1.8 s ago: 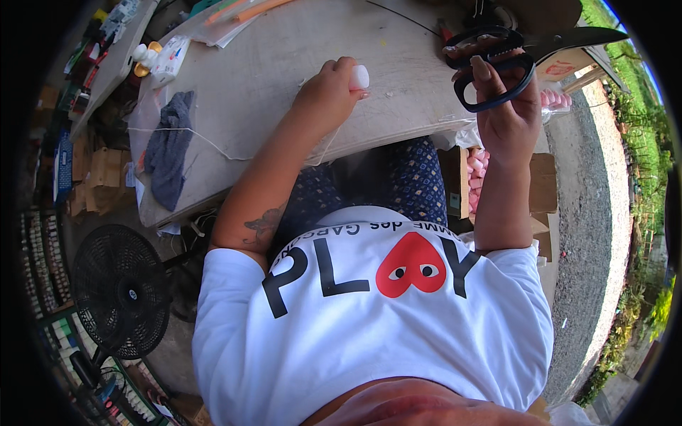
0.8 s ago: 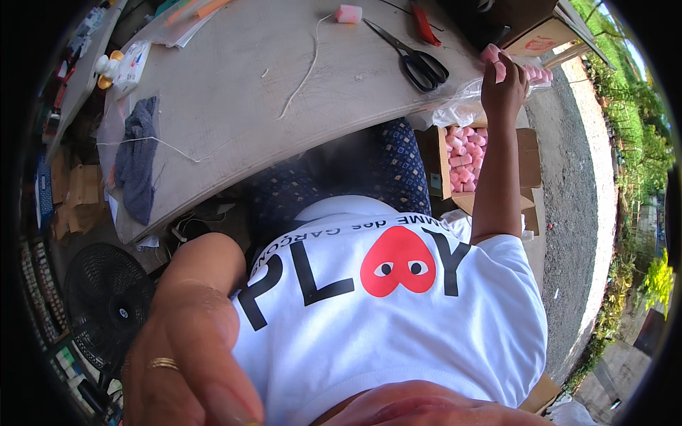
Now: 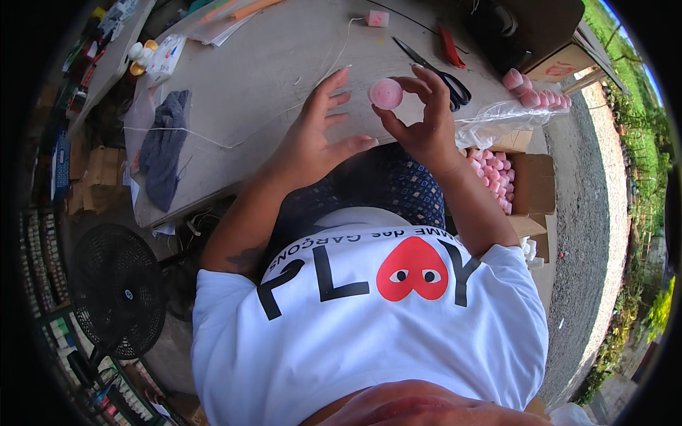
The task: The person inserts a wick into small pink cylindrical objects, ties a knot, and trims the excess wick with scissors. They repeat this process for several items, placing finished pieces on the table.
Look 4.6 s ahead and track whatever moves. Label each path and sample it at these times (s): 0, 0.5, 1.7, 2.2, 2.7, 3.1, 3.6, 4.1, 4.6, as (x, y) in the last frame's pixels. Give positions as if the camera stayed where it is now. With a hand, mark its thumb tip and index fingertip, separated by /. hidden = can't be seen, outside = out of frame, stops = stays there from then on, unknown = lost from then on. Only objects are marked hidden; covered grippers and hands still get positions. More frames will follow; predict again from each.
small pink candle: (386, 94) (140, 128) (332, 193) (281, 104) (284, 100) (301, 105) (320, 97) (330, 99) (336, 101)
white wick string: (232, 146) (263, 128) (393, 124) (333, 164) (334, 164) (348, 183) (352, 168) stops
left hand: (357, 128)/(345, 81) (144, 112)/(146, 116) (380, 179)/(394, 143) (264, 81)/(323, 77) (272, 85)/(319, 75) (310, 103)/(328, 68) (327, 105)/(329, 68) (334, 106)/(336, 70) (338, 109)/(338, 73)
right hand: (383, 111)/(416, 71) (320, 128)/(317, 101) (443, 61)/(403, 41) (374, 142)/(364, 132) (374, 135)/(362, 129) (376, 124)/(358, 131) (379, 122)/(381, 115) stops

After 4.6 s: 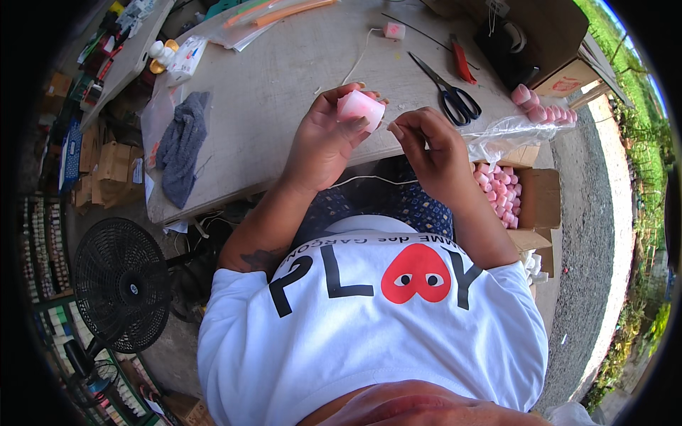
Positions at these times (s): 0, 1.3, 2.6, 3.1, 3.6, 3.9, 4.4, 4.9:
small pink candle: (361, 111) (380, 38) (387, 38) stops
small pink candle: (520, 95) (520, 95) (347, 92) (329, 83) (331, 85) (349, 93) (338, 88) (343, 91)
white wick string: (371, 178) hidden (366, 157) (363, 108) (371, 105) (382, 92) stops
right hand: (397, 135)/(399, 126) (384, 46)/(383, 24) (346, 121)/(347, 112) (375, 119)/(380, 111) (375, 121)/(378, 117) (369, 113)/(372, 106) (377, 116)/(381, 107) (382, 117)/(386, 107)

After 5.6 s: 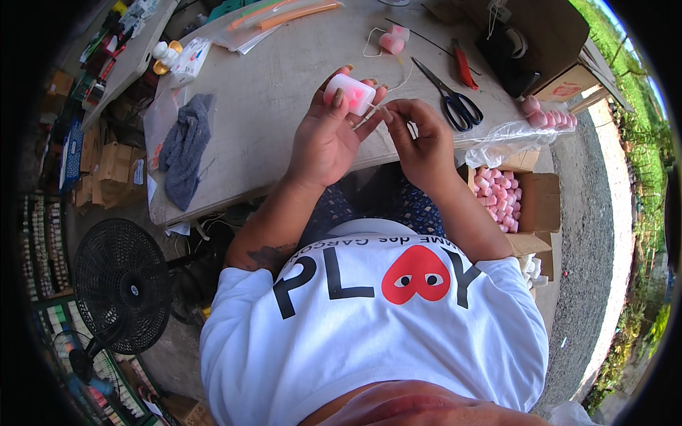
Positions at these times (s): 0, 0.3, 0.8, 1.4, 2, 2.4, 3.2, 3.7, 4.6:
small pink candle: (350, 95) (351, 94) (354, 97) (312, 79) (327, 96) (331, 95) (315, 94) (330, 87) (261, 88)
thin metal rod: (428, 39) (428, 39) (428, 39) (428, 39) (418, 36) (430, 6) (368, 121) (369, 114) (518, 98)
left hand: (334, 91)/(348, 68) (337, 93)/(349, 67) (340, 96)/(351, 69) (301, 78)/(311, 59) (307, 85)/(332, 89) (307, 84)/(336, 88) (293, 81)/(320, 84) (319, 81)/(335, 76) (272, 89)/(255, 76)
right hand: (384, 118)/(387, 107) (383, 121)/(386, 110) (387, 120)/(390, 110) (410, 102)/(413, 96) (442, 52)/(446, 51) (444, 9)/(442, 3) (432, 160)/(422, 146) (412, 152)/(415, 144) (517, 121)/(533, 122)

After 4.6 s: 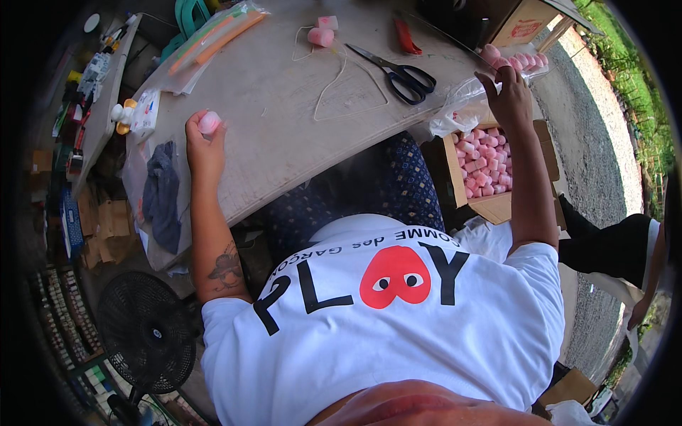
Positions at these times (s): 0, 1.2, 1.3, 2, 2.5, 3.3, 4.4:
small pink candle: (490, 53) (262, 106) (254, 108) (331, 125) (239, 102) (230, 106) (230, 106)
thin metal rod: (469, 51) (296, 131) (307, 129) (279, 114) (328, 106) (563, 81) (530, 87)
left hand: (220, 120)/(202, 112) (236, 95)/(261, 86) (222, 100)/(250, 91) (296, 112)/(285, 85) (232, 95)/(220, 80) (298, 88)/(294, 57) (470, 135)/(483, 96)
right hand: (476, 75)/(494, 72) (374, 133)/(364, 122) (380, 148)/(369, 137) (363, 151)/(353, 140) (404, 136)/(400, 130) (541, 83)/(543, 80) (486, 129)/(492, 103)

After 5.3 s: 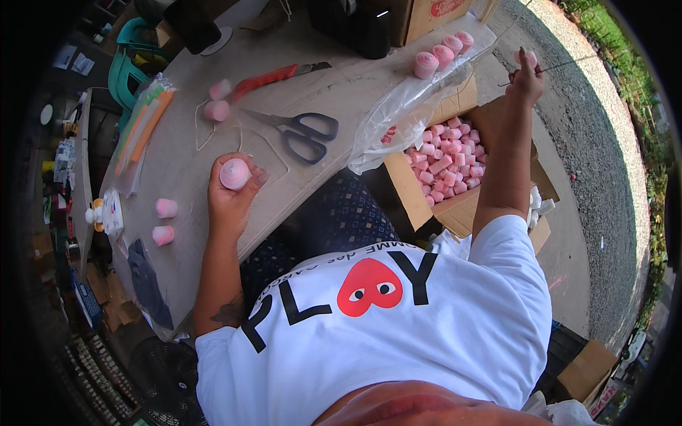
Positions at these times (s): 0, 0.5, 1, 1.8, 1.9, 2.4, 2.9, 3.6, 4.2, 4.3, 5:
small pink candle: (234, 174) (209, 224) (182, 252) (378, 71) (395, 58) stops
small pink candle: (531, 60) (249, 190) (202, 199) (202, 199) (202, 199) (202, 199) (200, 192) (181, 226) (189, 235) (220, 245) (194, 198)
thin metal rod: (554, 67) (211, 136) (189, 178) (363, 108) (378, 113) (380, 116) (264, 187) (247, 220) (245, 228) (207, 211) hidden
left hand: (263, 173)/(245, 159) (240, 218)/(215, 203) (207, 240)/(183, 231) (391, 90)/(382, 58) (404, 75)/(396, 45) (299, 122)/(280, 80) (224, 189)/(177, 170) (158, 221)/(177, 198) (176, 233)/(176, 201) (198, 241)/(196, 205) (214, 192)/(188, 184)
right hand: (518, 48)/(524, 55) (257, 200)/(260, 159) (244, 199)/(233, 179) (396, 182)/(390, 168) (407, 183)/(401, 169) (407, 180)/(402, 168) (320, 222)/(314, 212) (307, 242)/(293, 235) (286, 248)/(282, 243) (281, 247)/(276, 241) (288, 58)/(298, 49)

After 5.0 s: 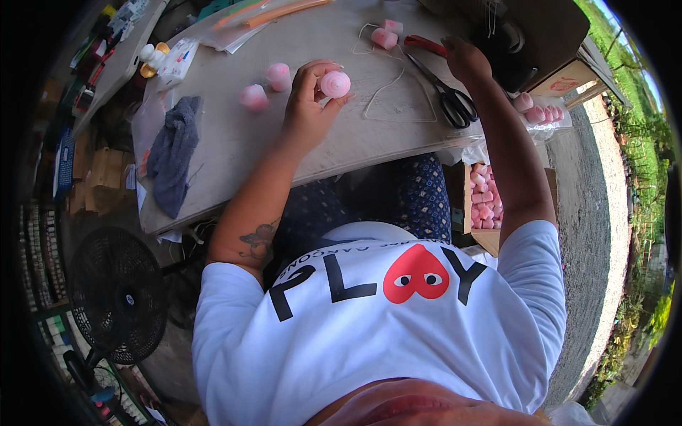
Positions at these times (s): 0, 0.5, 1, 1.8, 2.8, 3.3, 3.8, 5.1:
small pink candle: (335, 84) (330, 91) (351, 148) (353, 156) (357, 164) (360, 167) (362, 170) (341, 146)
red utility knife: (433, 47) (456, 44) (411, 180) (409, 181) (409, 183) (412, 187) (425, 174) (400, 165)
left hand: (349, 95)/(336, 69) (350, 103)/(334, 78) (369, 162)/(356, 132) (371, 171)/(357, 139) (378, 187)/(370, 151) (379, 192)/(372, 155) (378, 190)/(371, 158) (336, 153)/(351, 128)
right hand: (448, 47)/(452, 46) (445, 64)/(458, 55) (420, 198)/(428, 171) (417, 200)/(425, 171) (420, 202)/(425, 173) (422, 205)/(429, 175) (433, 192)/(442, 166) (424, 182)/(420, 159)

